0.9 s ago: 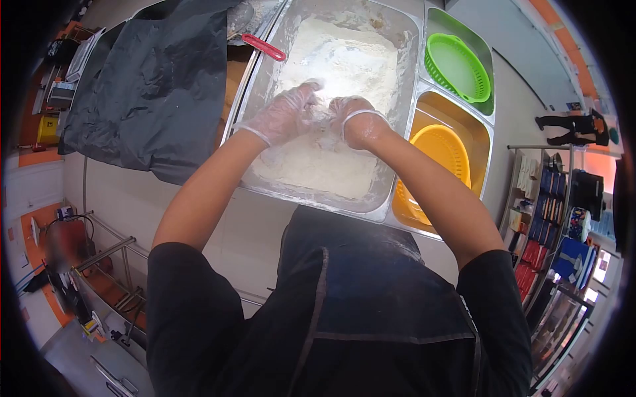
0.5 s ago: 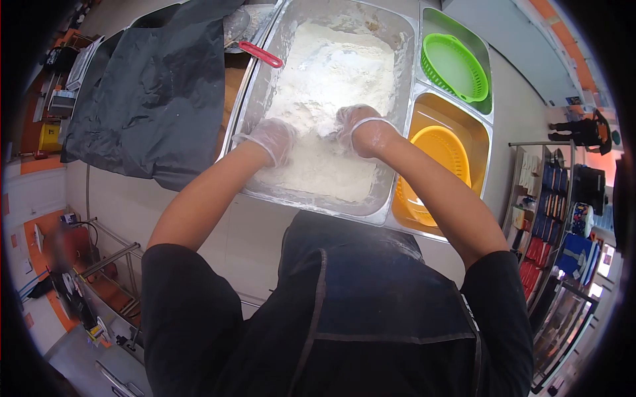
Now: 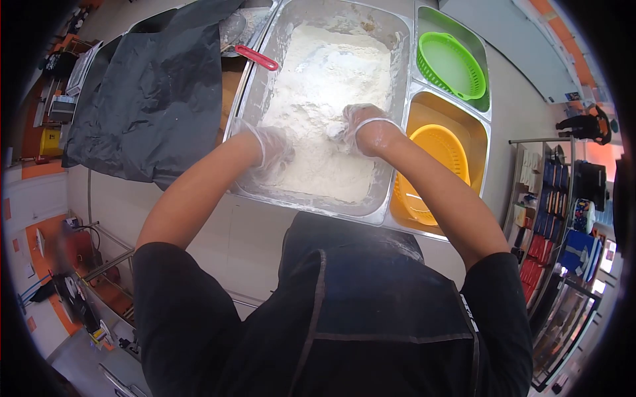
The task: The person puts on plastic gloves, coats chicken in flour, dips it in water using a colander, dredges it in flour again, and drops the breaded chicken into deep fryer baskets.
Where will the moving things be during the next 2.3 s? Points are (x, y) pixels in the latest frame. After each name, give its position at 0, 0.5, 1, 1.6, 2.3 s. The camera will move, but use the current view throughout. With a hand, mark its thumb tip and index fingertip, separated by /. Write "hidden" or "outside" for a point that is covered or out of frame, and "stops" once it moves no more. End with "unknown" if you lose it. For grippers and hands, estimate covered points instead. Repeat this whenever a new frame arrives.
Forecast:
flour-coated chicken piece: (336, 128) (337, 135) (343, 123) (353, 105) (521, 383)
left hand: (269, 172)/(276, 164) (273, 164)/(278, 157) (313, 129)/(304, 125) (296, 115)/(282, 110) (521, 309)/(521, 289)
right hand: (355, 131)/(355, 125) (358, 135)/(360, 134) (340, 127)/(340, 126) (373, 102)/(382, 104) outside

